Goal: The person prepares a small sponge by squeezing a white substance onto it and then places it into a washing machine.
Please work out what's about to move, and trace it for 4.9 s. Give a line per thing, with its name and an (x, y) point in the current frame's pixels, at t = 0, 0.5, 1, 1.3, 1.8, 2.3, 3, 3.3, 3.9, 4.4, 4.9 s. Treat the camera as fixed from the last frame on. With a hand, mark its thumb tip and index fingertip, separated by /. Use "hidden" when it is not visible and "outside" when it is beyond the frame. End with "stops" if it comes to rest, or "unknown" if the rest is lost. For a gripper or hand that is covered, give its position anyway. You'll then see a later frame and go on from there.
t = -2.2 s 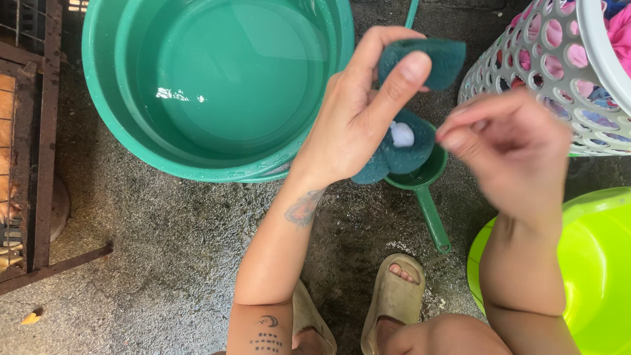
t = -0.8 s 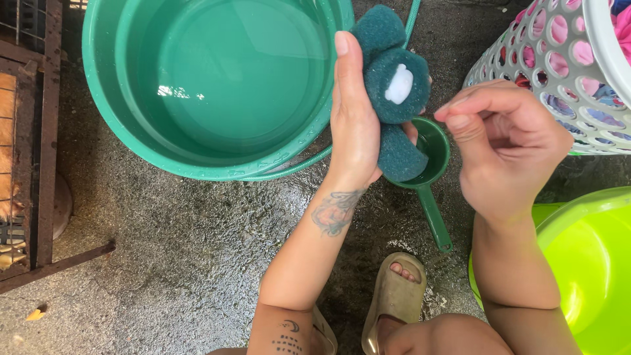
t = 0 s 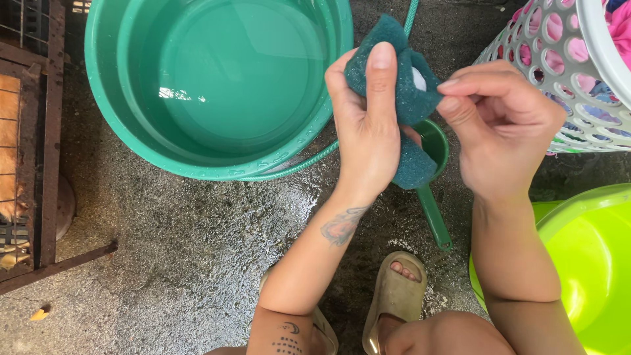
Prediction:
left hand: (377, 50)/(375, 49) (361, 55)/(375, 56) (369, 54)/(389, 65) (400, 67)/(375, 71) (393, 61)/(374, 64) (388, 54)/(368, 58) (396, 67)/(363, 71) (381, 57)/(367, 64) (372, 55)/(371, 58) (405, 74)/(359, 78) (406, 70)/(360, 74)
right hand: (441, 96)/(451, 86) (452, 93)/(461, 85) (440, 91)/(456, 85) (453, 83)/(467, 78) (479, 72)/(500, 74) (498, 69)/(522, 75) (451, 79)/(457, 77) (460, 76)/(468, 73) (482, 68)/(493, 74) (465, 86)/(484, 84) (492, 74)/(505, 80)

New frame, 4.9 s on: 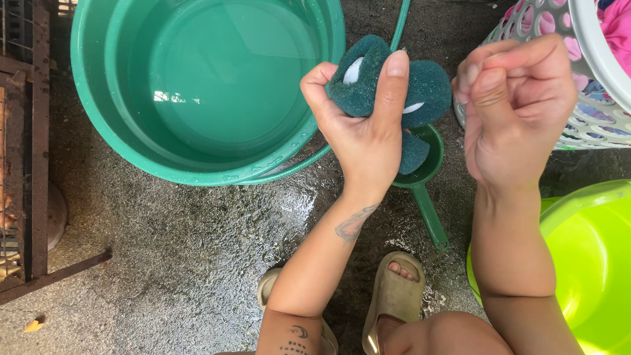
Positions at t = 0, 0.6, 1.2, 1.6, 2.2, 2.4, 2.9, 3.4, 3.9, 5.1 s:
bunch of dark green sponge balls with white centers: (399, 96) (394, 92) (355, 77) (413, 113) (387, 117) (384, 140) (378, 147) (379, 146) (377, 135) (382, 130)
left hand: (398, 66)/(352, 72) (384, 61)/(343, 64) (318, 44)/(318, 40) (417, 116)/(375, 77) (410, 119)/(349, 78) (405, 144)/(348, 93) (398, 155)/(348, 106) (398, 154)/(351, 105) (396, 128)/(350, 88) (402, 120)/(355, 86)
right hand: (484, 69)/(497, 75) (463, 84)/(472, 83) (483, 117)/(499, 119) (473, 115)/(480, 121) (445, 130)/(462, 127) (443, 146)/(461, 146) (450, 126)/(460, 112) (463, 129)/(460, 127) (431, 132)/(454, 124) (430, 119)/(440, 116)

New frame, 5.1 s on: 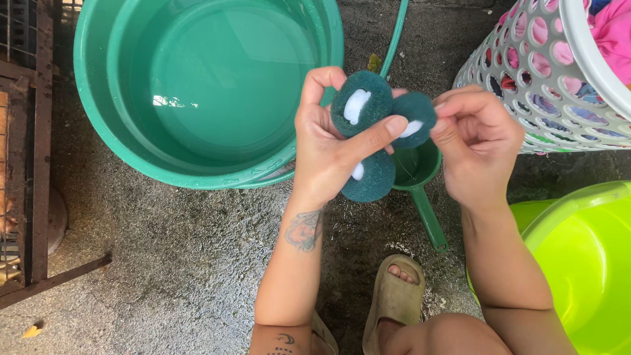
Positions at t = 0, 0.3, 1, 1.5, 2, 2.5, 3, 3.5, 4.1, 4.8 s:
bunch of dark green sponge balls with white centers: (378, 130) (383, 124) (376, 120) (380, 122) (381, 121) (376, 118) (390, 128) (394, 129) (392, 126) (384, 130)
left hand: (397, 120)/(350, 86) (401, 119)/(347, 84) (388, 109)/(335, 80) (390, 107)/(344, 85) (393, 105)/(343, 84) (386, 101)/(329, 89) (408, 116)/(340, 105) (416, 121)/(346, 116) (411, 114)/(343, 110) (400, 117)/(332, 106)
right hand: (426, 119)/(436, 116) (442, 117)/(453, 117) (455, 114)/(458, 113) (436, 119)/(447, 115) (449, 114)/(458, 117) (451, 117)/(463, 116) (447, 110)/(471, 115) (440, 110)/(473, 82) (463, 114)/(463, 114) (493, 101)/(494, 106)

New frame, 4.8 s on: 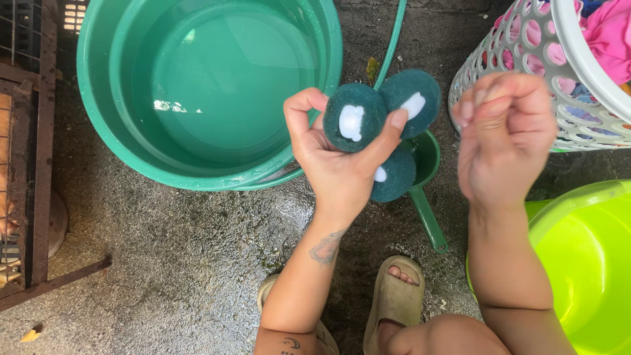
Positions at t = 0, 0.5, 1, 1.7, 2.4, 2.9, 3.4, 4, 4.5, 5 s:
bunch of dark green sponge balls with white centers: (382, 128) (377, 148) (379, 151) (380, 147) (385, 147) (351, 128) (359, 130) (374, 84) outside hidden
green plastic water dipper: (416, 162) (416, 162) (416, 162) (416, 162) (416, 162) (416, 162) (416, 162) (415, 140) (475, 202) hidden
left hand: (398, 115)/(330, 106) (398, 147)/(338, 116) (397, 154)/(340, 121) (397, 151)/(344, 120) (397, 156)/(365, 119) (362, 131)/(327, 103) (369, 134)/(339, 104) (388, 96)/(349, 41) outside unknown
right hand: (489, 99)/(490, 105) (441, 122)/(461, 113) (451, 121)/(470, 118) (484, 114)/(501, 113) (434, 118)/(457, 116) (395, 162)/(391, 157) (396, 162)/(399, 161) (423, 205)/(415, 216) (462, 306)/(454, 270) outside/(592, 294)

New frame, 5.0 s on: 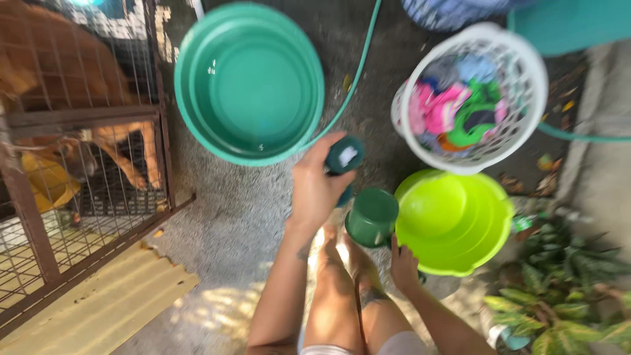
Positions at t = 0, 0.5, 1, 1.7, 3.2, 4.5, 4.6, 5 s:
bunch of dark green sponge balls with white centers: (344, 163) (232, 115) outside outside hidden hidden hidden hidden
green plastic water dipper: (372, 218) (403, 243) (365, 69) (373, 21) (285, 77) (335, 138) (338, 137) (307, 120)
left hand: (351, 169)/(342, 134) (249, 104)/(215, 84) outside outside (288, 122)/(285, 122) (320, 183)/(307, 162) (325, 184)/(307, 162) (294, 144)/(276, 136)
right hand: (393, 252)/(392, 223) (409, 263)/(415, 242) (386, 159)/(395, 136) (386, 125)/(394, 114) (322, 117)/(318, 104) (348, 141)/(347, 145) (350, 141)/(350, 146) (364, 155)/(365, 160)

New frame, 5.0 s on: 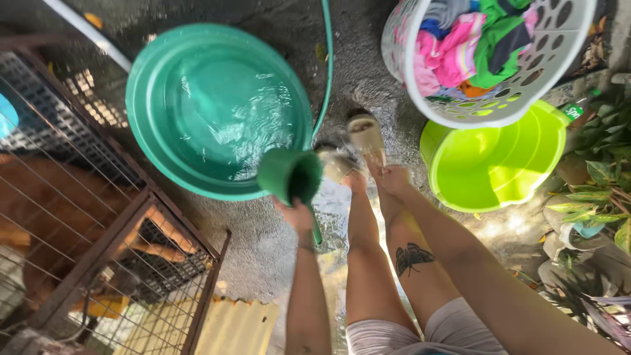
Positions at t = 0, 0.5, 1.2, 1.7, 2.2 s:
green plastic water dipper: (290, 177) (260, 160) (210, 181) stops
left hand: (288, 191)/(265, 189) (274, 148)/(233, 160) (364, 137)/(341, 111) (411, 168)/(414, 101) (373, 227)/(365, 214)
right hand: (373, 165)/(376, 167) (418, 197)/(423, 172) outside (565, 150)/(611, 107) (450, 260)/(448, 234)

